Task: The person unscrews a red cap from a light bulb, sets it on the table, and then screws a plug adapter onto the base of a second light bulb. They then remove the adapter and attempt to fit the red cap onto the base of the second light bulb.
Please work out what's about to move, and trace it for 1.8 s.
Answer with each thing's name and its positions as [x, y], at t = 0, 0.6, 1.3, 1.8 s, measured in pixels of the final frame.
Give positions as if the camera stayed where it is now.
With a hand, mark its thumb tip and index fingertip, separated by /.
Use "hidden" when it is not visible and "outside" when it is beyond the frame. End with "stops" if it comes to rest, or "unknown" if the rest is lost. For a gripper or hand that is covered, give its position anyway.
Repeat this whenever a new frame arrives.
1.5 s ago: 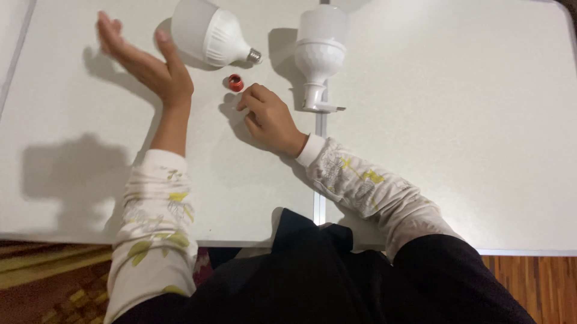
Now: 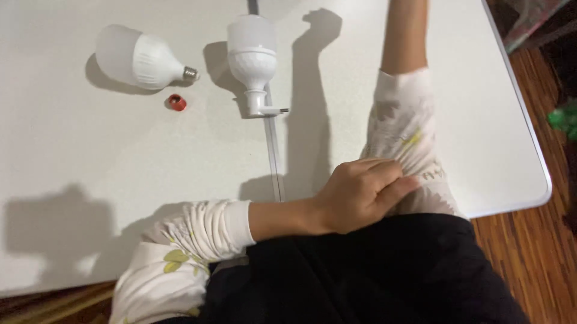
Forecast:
white light bulb with patterned collar: [252, 51] [252, 51] [262, 67] [239, 103]
white plug adapter: [259, 105] [259, 105] [266, 118] [269, 150]
left hand: [414, 183]/[386, 192] [254, 127]/[244, 115] [253, 122]/[244, 112] [244, 133]/[231, 95]
right hand: outside [270, 138]/[271, 110] [274, 130]/[274, 123] [289, 158]/[280, 149]

